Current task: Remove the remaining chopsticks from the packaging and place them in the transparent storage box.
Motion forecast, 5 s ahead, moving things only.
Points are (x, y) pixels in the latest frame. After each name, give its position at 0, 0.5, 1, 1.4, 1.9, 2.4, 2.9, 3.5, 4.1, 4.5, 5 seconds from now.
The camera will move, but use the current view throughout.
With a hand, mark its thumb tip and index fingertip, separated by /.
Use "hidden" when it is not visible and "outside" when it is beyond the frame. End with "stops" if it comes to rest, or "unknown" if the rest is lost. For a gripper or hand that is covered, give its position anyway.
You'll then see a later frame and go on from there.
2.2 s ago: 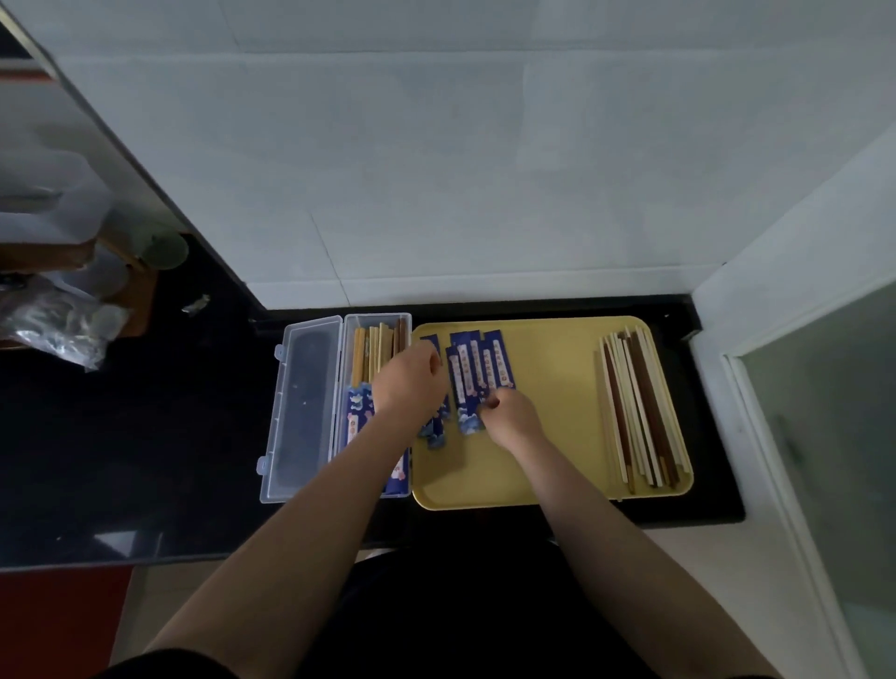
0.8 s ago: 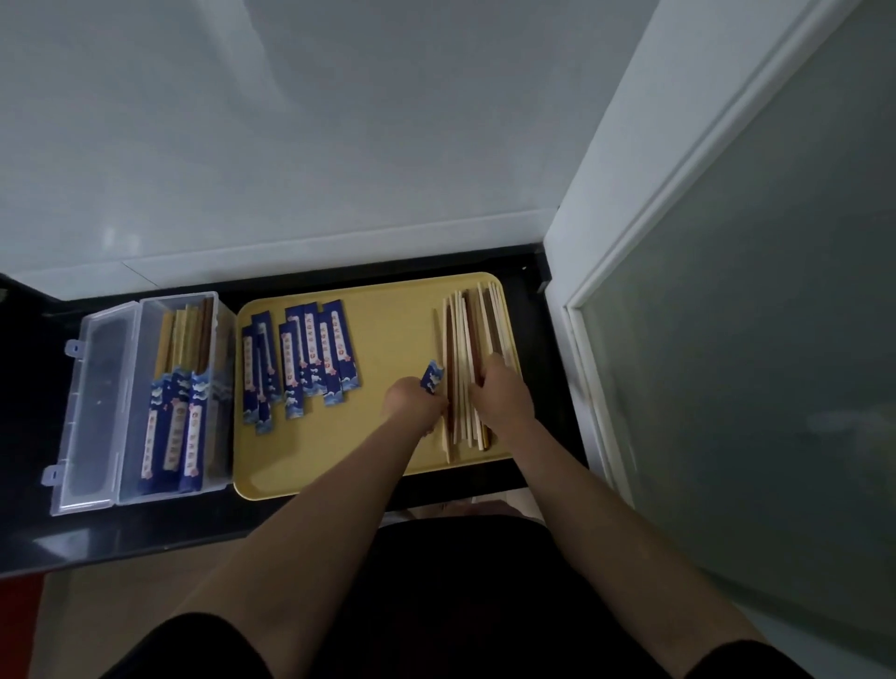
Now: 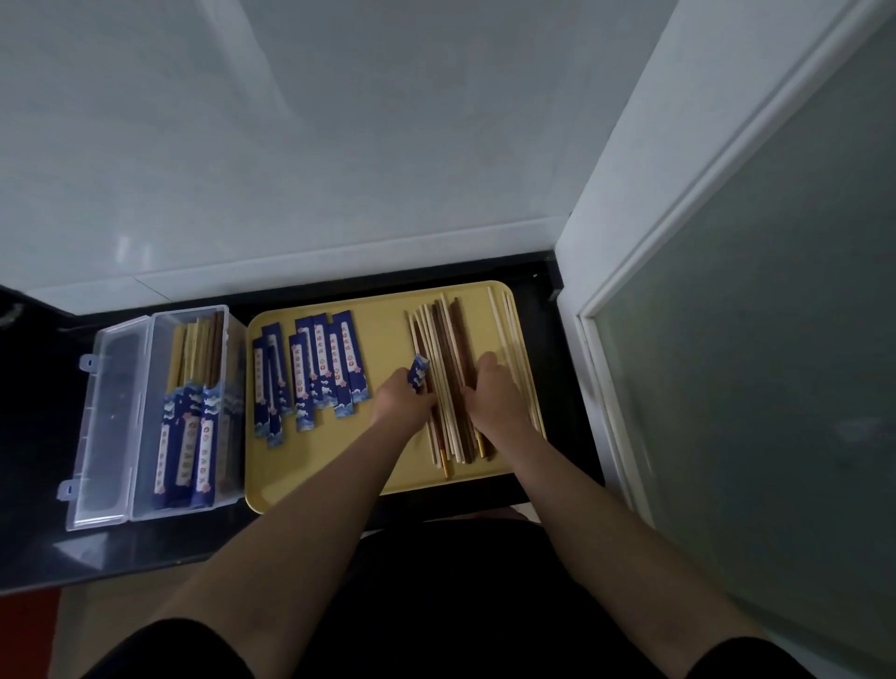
blue paper chopstick sleeve: (416, 377) (409, 379) (399, 410) (394, 413) (390, 402) (400, 403) (410, 403) (407, 422) (404, 415) (390, 422) (366, 410)
red-brown chopstick with gold end: hidden hidden (432, 394) (452, 346) (483, 268) (486, 283) (435, 336) (415, 362) (419, 352) (421, 358) (402, 334)
red-brown chopstick with gold end: hidden hidden hidden hidden hidden hidden (481, 369) (483, 365) (469, 308) (485, 291) (405, 336)
left hand: (429, 392)/(418, 389) (419, 390)/(413, 390) (418, 378)/(416, 394) (388, 359)/(416, 397) (387, 360)/(406, 394) (405, 357)/(418, 390) (418, 338)/(434, 375) (424, 387)/(424, 388) (423, 379)/(427, 368) (404, 392)/(417, 389) (389, 356)/(402, 372)
right hand: (466, 383)/(473, 369) (461, 381)/(463, 382) (454, 389)/(454, 389) (449, 360)/(436, 342) (491, 249)/(474, 269) (491, 267)/(475, 286) (465, 332)/(463, 343) (484, 391)/(488, 397) (464, 317)/(459, 302) (495, 270)/(480, 284) (394, 338)/(392, 348)

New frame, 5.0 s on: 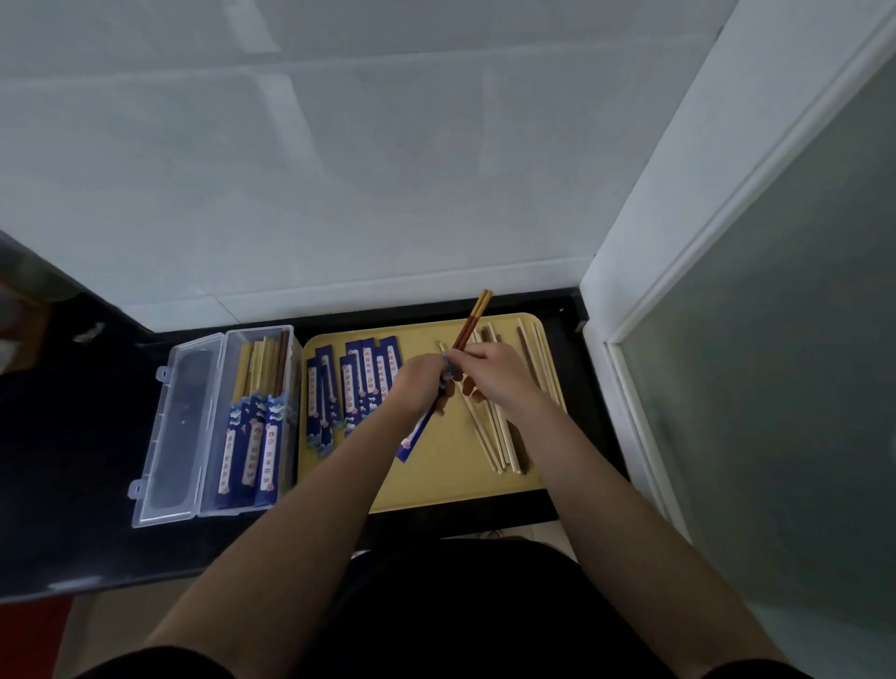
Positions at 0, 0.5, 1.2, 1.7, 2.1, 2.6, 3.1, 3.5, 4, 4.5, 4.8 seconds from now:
blue paper chopstick sleeve: (426, 413) (361, 415) (225, 448) (230, 455) (230, 450) stops
red-brown chopstick with gold end: (455, 350) (400, 353) (243, 380) (237, 390) stops
red-brown chopstick with gold end: (459, 350) (402, 355) (245, 380) (240, 390) stops
blue paper chopstick sleeve: hidden hidden (379, 374) (379, 374) (379, 374) (383, 371) (378, 398) (392, 394) (389, 415) stops
light bamboo chopstick: hidden hidden (363, 394) (363, 394) (363, 394) (363, 394) (454, 396) (447, 411) (435, 414) (457, 340) (481, 302)
left hand: (444, 368)/(457, 382) (392, 371)/(399, 385) (228, 389)/(236, 392) (238, 414)/(243, 411) (264, 382)/(269, 391) (345, 383)/(360, 346) (406, 391)/(386, 388) (406, 368)/(408, 376) (402, 387)/(409, 392) (399, 382)/(415, 389) (400, 371)/(414, 390)
right hand: (450, 351)/(447, 361) (413, 326)/(398, 341) (297, 385)/(287, 393) (287, 399)/(293, 406) (351, 423)/(386, 396) (385, 378)/(389, 393) (473, 412)/(478, 418) (469, 415)/(477, 416) (437, 425)/(445, 426) (456, 349)/(447, 345) (494, 275)/(472, 302)

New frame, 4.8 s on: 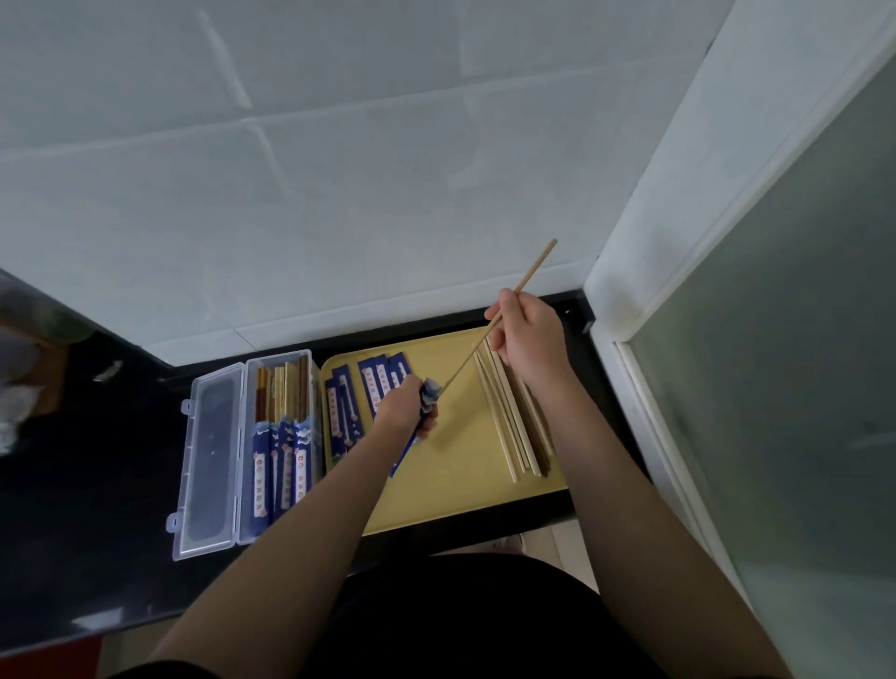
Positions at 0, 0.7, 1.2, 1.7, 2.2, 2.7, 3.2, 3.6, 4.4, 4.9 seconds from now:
blue paper chopstick sleeve: (413, 427) (433, 419) (457, 418) (481, 442) (482, 445) (454, 439) (405, 440) (392, 436) (330, 439) (269, 475)
light bamboo chopstick: (497, 316) (517, 312) (468, 361) (474, 389) (474, 391) (451, 383) (425, 379) (412, 377) (314, 376) (255, 416)
light bamboo chopstick: hidden hidden hidden hidden (500, 400) (488, 361) (480, 317) (442, 330) (318, 375) (259, 415)
left hand: (422, 387)/(437, 405) (438, 381)/(454, 406) (471, 378)/(475, 385) (484, 402)/(485, 407) (483, 405)/(486, 410) (456, 399)/(462, 404) (417, 397)/(423, 404) (401, 395)/(409, 405) (323, 380)/(327, 394) (272, 431)/(268, 422)
right hand: (508, 291)/(489, 318) (524, 290)/(506, 312) (530, 386)/(526, 394) (521, 411)/(522, 413) (509, 413)/(509, 413) (494, 370)/(483, 368) (496, 291)/(479, 307) (450, 310)/(438, 327) (369, 375)/(362, 389) (351, 420)/(351, 419)

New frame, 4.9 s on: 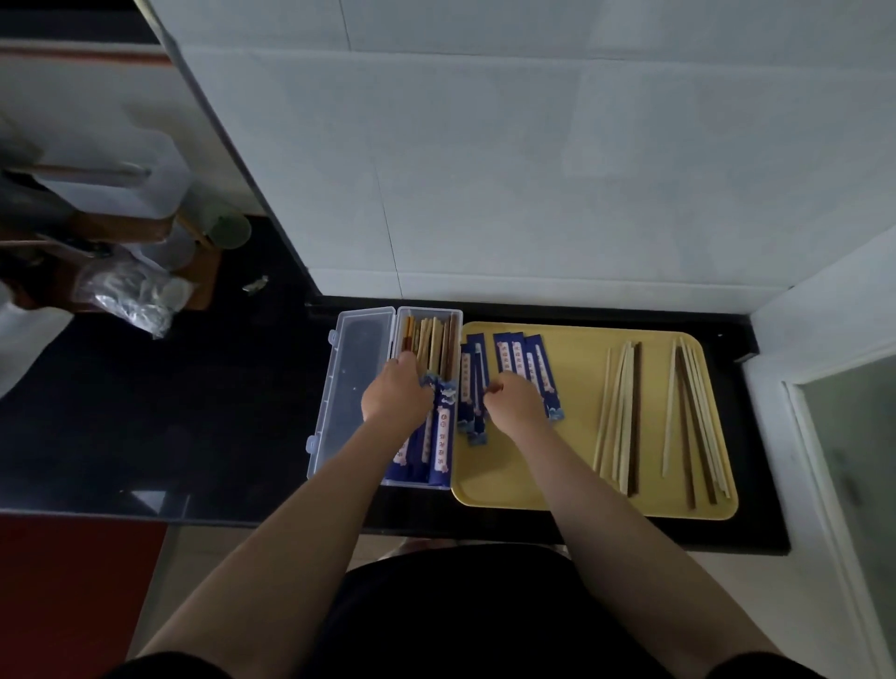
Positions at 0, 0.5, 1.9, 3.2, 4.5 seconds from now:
blue paper chopstick sleeve: (477, 381) (482, 384) (625, 346) (559, 443) (581, 429)
pale bamboo chopstick: hidden hidden hidden (645, 369) (619, 373)
left hand: (420, 383)/(416, 374) (444, 370)/(445, 371) (560, 379)/(551, 340) (580, 394)/(595, 409) (606, 393)/(616, 402)
right hand: (491, 391)/(489, 391) (489, 419)/(499, 410) (660, 354)/(659, 360) (638, 384)/(631, 365) (618, 356)/(605, 369)

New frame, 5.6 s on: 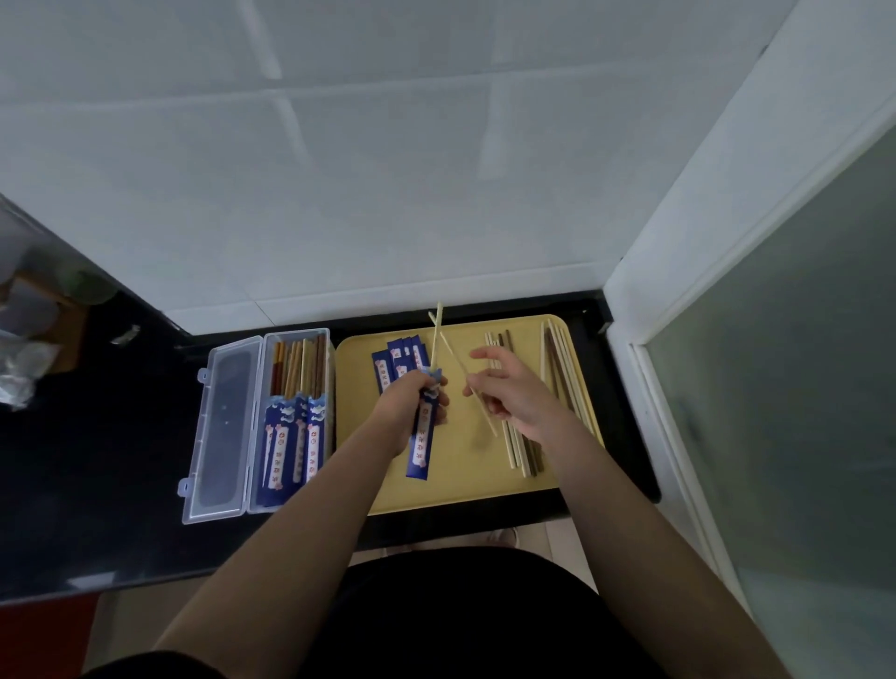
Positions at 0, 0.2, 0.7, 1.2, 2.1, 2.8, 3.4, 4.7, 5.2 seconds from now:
blue paper chopstick sleeve: (424, 424) (420, 422) (409, 414) (426, 383) (372, 398) (277, 448) hidden hidden hidden
pale bamboo chopstick: (433, 361) (430, 360) (436, 349) (451, 348) (398, 328) (280, 387) hidden hidden hidden
pale bamboo chopstick: (463, 372) (474, 364) (502, 319) (513, 299) (401, 328) (283, 386) hidden hidden hidden
blue paper chopstick sleeve: hidden hidden hidden hidden hidden (403, 376) (412, 371) (442, 399) (443, 399)
pale bamboo chopstick: hidden hidden hidden hidden hidden hidden hidden (499, 391) (494, 371)
left hand: (434, 385)/(446, 389) (430, 385)/(443, 386) (417, 380)/(435, 383) (419, 381)/(434, 386) (400, 346)/(402, 355) (284, 403)/(284, 389) (321, 376)/(331, 370) (440, 358)/(465, 377) (435, 366)/(461, 380)
right hand: (468, 380)/(467, 359) (477, 367)/(463, 358) (512, 291)/(493, 309) (528, 271)/(515, 287) (395, 323)/(391, 338) (325, 410)/(328, 409) (399, 421)/(425, 402) (505, 410)/(512, 407) (496, 391)/(495, 383)

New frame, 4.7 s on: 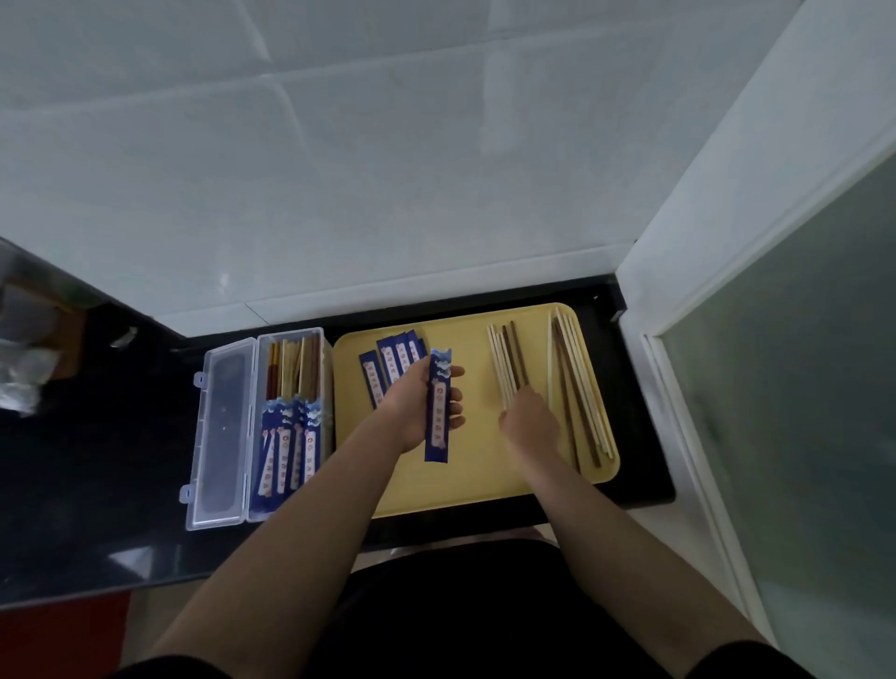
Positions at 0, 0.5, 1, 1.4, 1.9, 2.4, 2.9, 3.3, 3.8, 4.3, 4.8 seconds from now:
blue paper chopstick sleeve: (438, 406) (439, 405) (429, 413) (412, 421) (450, 415) (443, 431) (438, 435) (439, 436) (439, 426) (418, 428) (414, 431)
pale bamboo chopstick: (503, 388) (496, 369) (492, 344) (516, 300) (475, 346) (447, 367) (437, 374) (438, 374) (434, 364) (433, 360) (447, 372)
pale bamboo chopstick: hidden hidden hidden (504, 420) (504, 420) (501, 394) (501, 399) (484, 356) (477, 347) (493, 345) (524, 325)
left hand: (436, 359)/(464, 378) (432, 368)/(460, 382) (440, 367)/(451, 389) (421, 376)/(434, 402) (470, 372)/(478, 385) (453, 394)/(461, 397) (444, 397)/(454, 402) (447, 399)/(456, 402) (446, 390)/(454, 393) (432, 391)/(445, 399) (419, 398)/(432, 409)
right hand: (509, 407)/(517, 404) (498, 390)/(497, 382) (490, 336)/(480, 329) (537, 284)/(514, 288) (480, 340)/(458, 342) (506, 417)/(510, 414) (506, 424)/(511, 422) (489, 392)/(486, 384) (483, 371)/(475, 350) (506, 310)/(495, 318) (570, 287)/(548, 296)

